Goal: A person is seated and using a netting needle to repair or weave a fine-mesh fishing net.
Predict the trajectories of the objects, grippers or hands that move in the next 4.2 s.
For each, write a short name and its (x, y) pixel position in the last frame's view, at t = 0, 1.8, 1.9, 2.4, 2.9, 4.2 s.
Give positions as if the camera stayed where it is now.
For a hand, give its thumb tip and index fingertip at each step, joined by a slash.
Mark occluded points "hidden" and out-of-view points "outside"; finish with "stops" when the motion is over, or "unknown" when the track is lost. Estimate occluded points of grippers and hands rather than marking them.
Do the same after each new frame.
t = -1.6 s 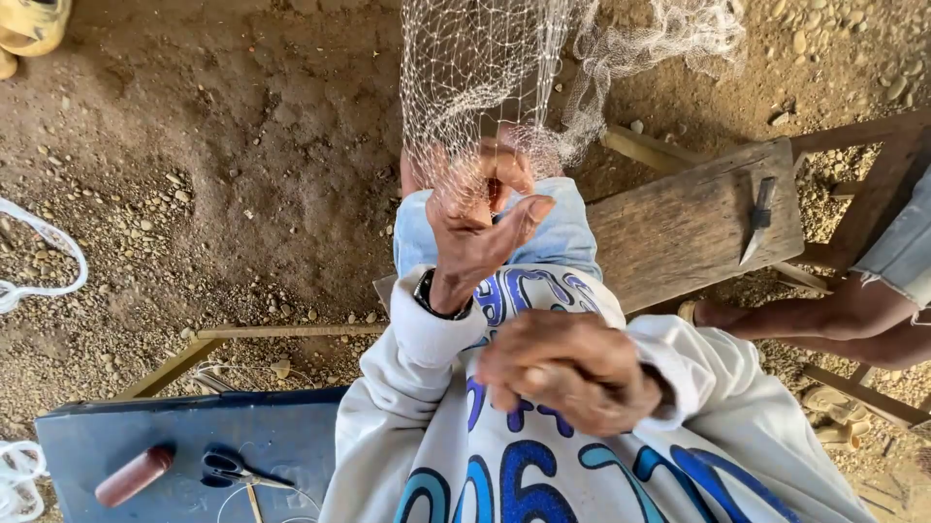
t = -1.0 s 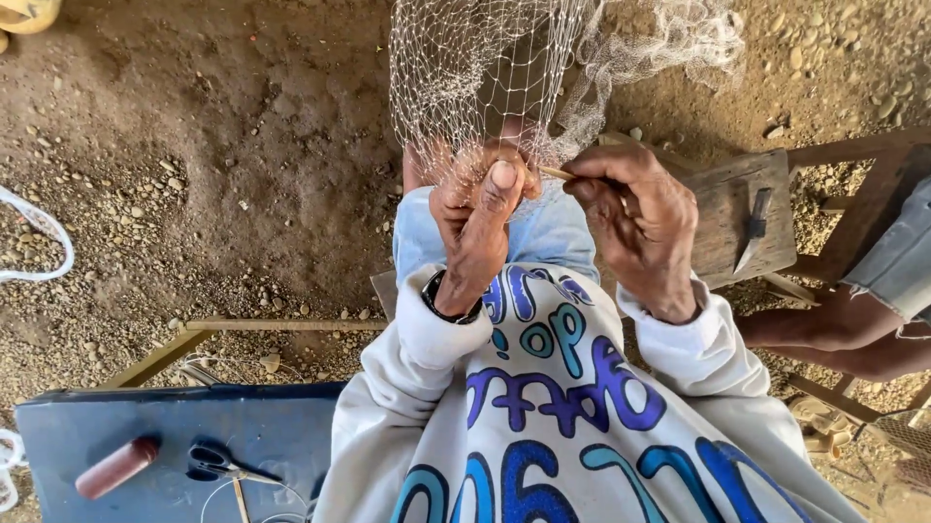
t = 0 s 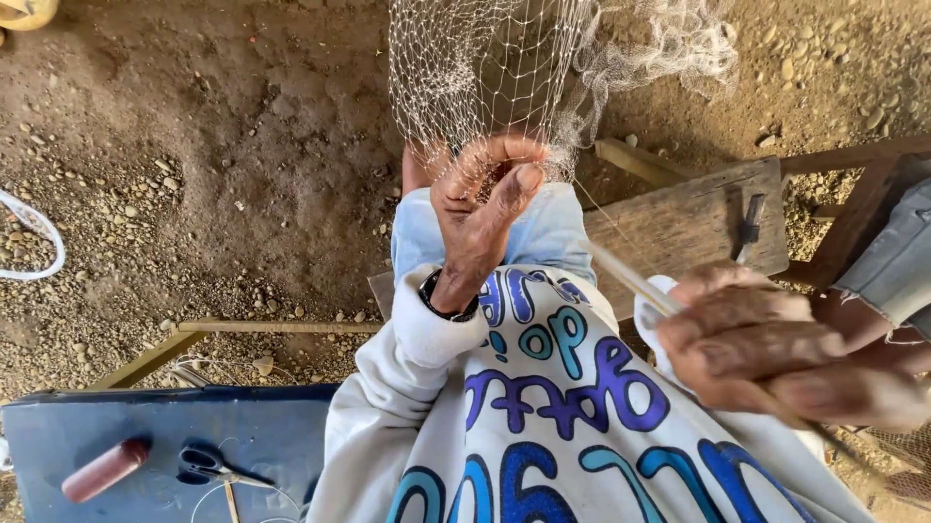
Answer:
white fine-mesh fishing net: (487, 76) (478, 69) (478, 69) (434, 86) (414, 97) (395, 94)
slim wooden netting needle: (720, 353) (618, 244) (614, 230) (632, 221) (612, 216) (613, 197)
left hand: (533, 173)/(535, 154) (486, 128)/(501, 128) (486, 132)/(500, 135) (423, 131)/(436, 121) (423, 136)/(434, 135) (401, 143)/(410, 148)
right hand: (775, 374)/(685, 322) (628, 229)/(589, 222) (609, 230)/(591, 208) (629, 234)/(609, 214) (621, 218)/(590, 198) (616, 208)/(600, 191)

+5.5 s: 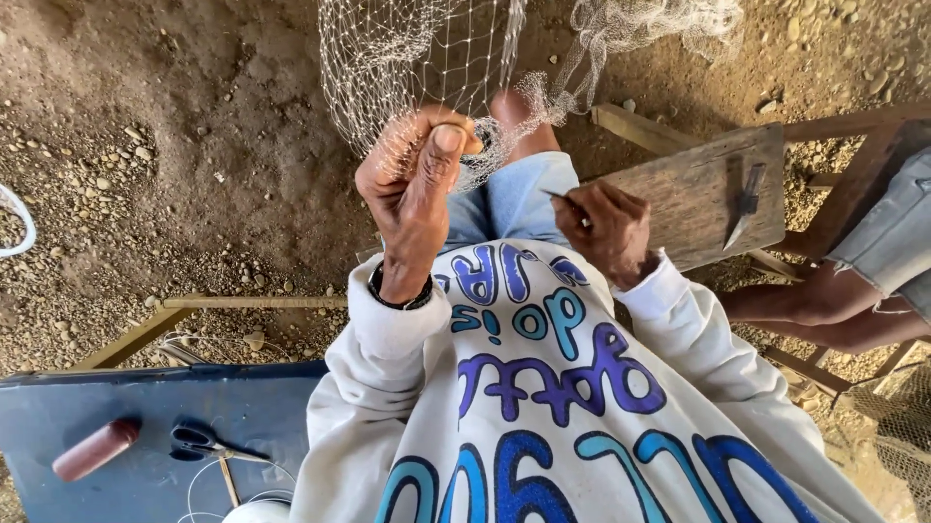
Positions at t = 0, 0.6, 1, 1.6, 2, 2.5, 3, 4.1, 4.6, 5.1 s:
white fine-mesh fishing net: (429, 65) (394, 62) (384, 45) (369, 46) (411, 60) (366, 68) (344, 45) (390, 40) (396, 33) (437, 29)
slim wooden netting needle: (575, 208) (641, 189) (643, 171) (625, 199) (614, 211) (696, 173) (812, 96) hidden (468, 193) hidden
left hand: (443, 130)/(464, 124) (412, 122)/(419, 120) (392, 120)/(403, 119) (407, 124)/(401, 108) (446, 149)/(454, 158) (393, 147)/(408, 137) (375, 140)/(393, 126) (395, 142)/(404, 128) (382, 148)/(403, 135) (421, 129)/(443, 128)
right hand: (566, 192)/(572, 201) (634, 183)/(631, 207) (652, 163)/(632, 174) (614, 195)/(613, 200) (593, 198)/(610, 220) (732, 154)/(701, 145) (853, 46)/(843, 72) unknown

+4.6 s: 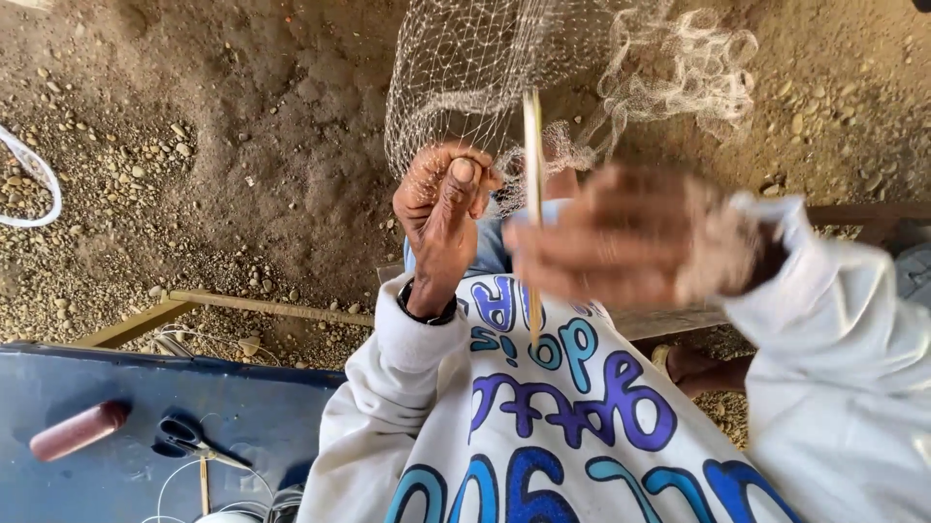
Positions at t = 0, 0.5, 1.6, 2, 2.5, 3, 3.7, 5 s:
white fine-mesh fishing net: (495, 80) (521, 82) (546, 105) (548, 103) (559, 104) (553, 86) (553, 81) (539, 97)
slim wooden netting needle: (534, 218) hidden (653, 346) (556, 392) (446, 416) (525, 302) (626, 156) (653, 169)
left hand: (464, 171)/(481, 163) (493, 161)/(509, 163) (573, 180)/(554, 152) (557, 169)/(561, 168) (570, 171)/(568, 172) (548, 161)/(554, 159) (572, 180)/(566, 151) (476, 151)/(568, 149)
right hand: (555, 220)/(529, 262) (903, 300)/(930, 298) (642, 348)/(625, 330) (580, 386)/(534, 376) (460, 422)/(430, 415) (744, 157)/(711, 124) (628, 147)/(626, 139) (605, 215)/(600, 213)

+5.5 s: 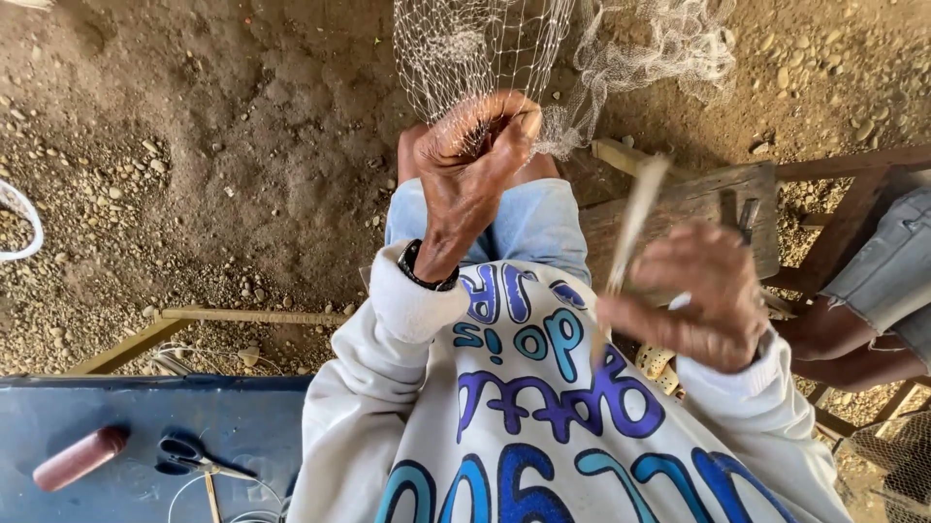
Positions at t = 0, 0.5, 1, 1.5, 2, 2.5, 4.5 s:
white fine-mesh fishing net: (498, 55) (536, 58) (535, 75) (565, 90) (550, 82) (539, 80) (506, 49)
slim wooden netting needle: (623, 259) (540, 353) (543, 340) (532, 337) (593, 334) (660, 311) hidden
left hand: (527, 122)/(528, 102) (524, 110)/(560, 106) (562, 156)/(555, 139) (565, 168)/(560, 157) (548, 152)/(547, 151) (544, 151)/(543, 133) (437, 124)/(522, 111)
right hand: (610, 302)/(608, 296) (527, 337)/(518, 339) (542, 333)/(532, 338) (518, 328)/(511, 332) (586, 330)/(576, 330) (654, 314)/(639, 299) (833, 19)/(809, 5)

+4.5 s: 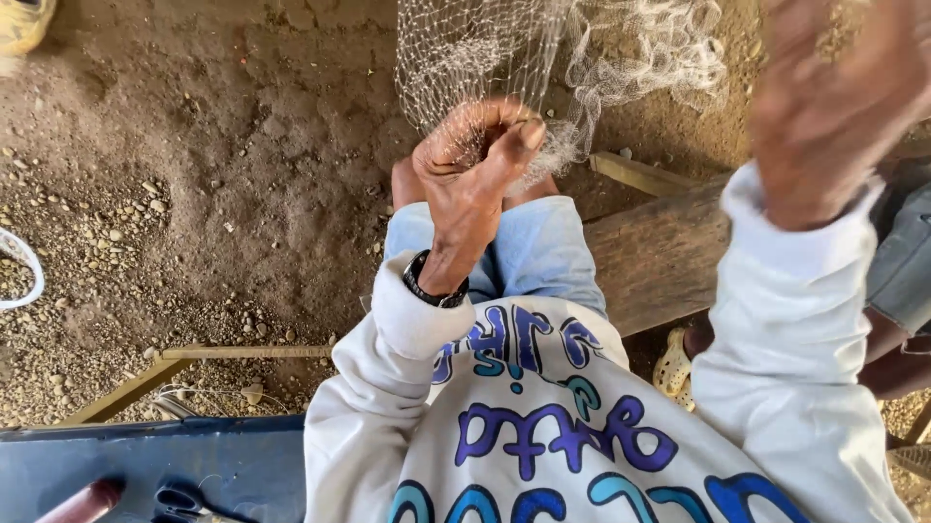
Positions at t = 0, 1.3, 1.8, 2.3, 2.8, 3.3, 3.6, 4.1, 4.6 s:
white fine-mesh fishing net: (498, 61) (522, 43) (483, 51) (480, 42) (472, 46) (461, 57) (456, 63) (459, 70) (456, 75)
slim wooden netting needle: hidden hidden hidden (669, 185) (584, 126) (578, 160) (571, 180) (564, 199) (631, 175)
left hand: (432, 142)/(518, 122) (465, 96)/(531, 80) (465, 84)/(444, 52) (490, 89)/(507, 68) (490, 97)/(505, 88) (458, 92)/(481, 95) (458, 95)/(473, 97) (456, 101)/(470, 106) (479, 124)/(496, 120)
right hand: outside (557, 304)/(531, 294) (684, 237)/(688, 225) (703, 148)/(641, 120) (522, 142)/(534, 139) (524, 166)/(546, 168) (524, 183)/(531, 186) (570, 192)/(542, 200) (628, 136)/(605, 128)

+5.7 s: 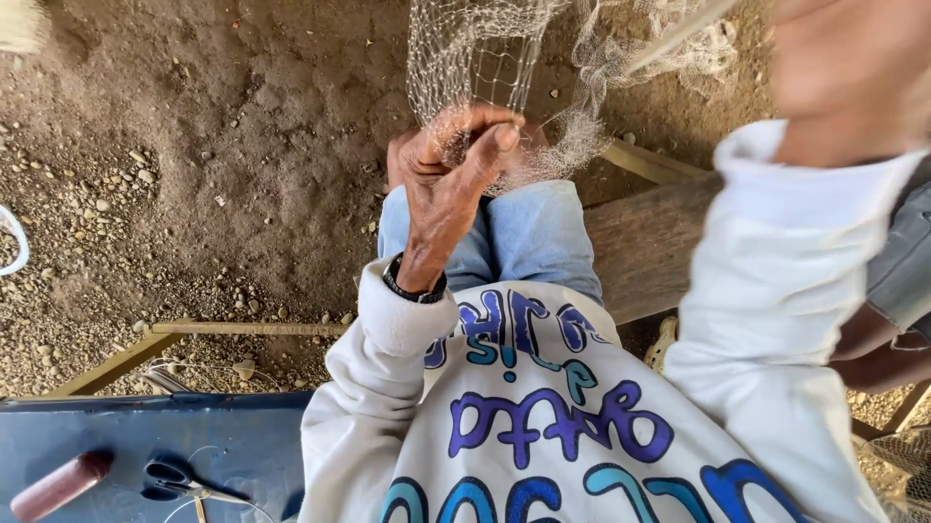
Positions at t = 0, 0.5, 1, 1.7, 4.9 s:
white fine-mesh fishing net: (487, 61) (475, 61) (496, 54) (481, 66) (518, 84)
left hand: (514, 134)/(521, 125) (495, 128)/(507, 121) (518, 94)/(508, 74) (500, 122)/(531, 117) (541, 157)/(541, 149)

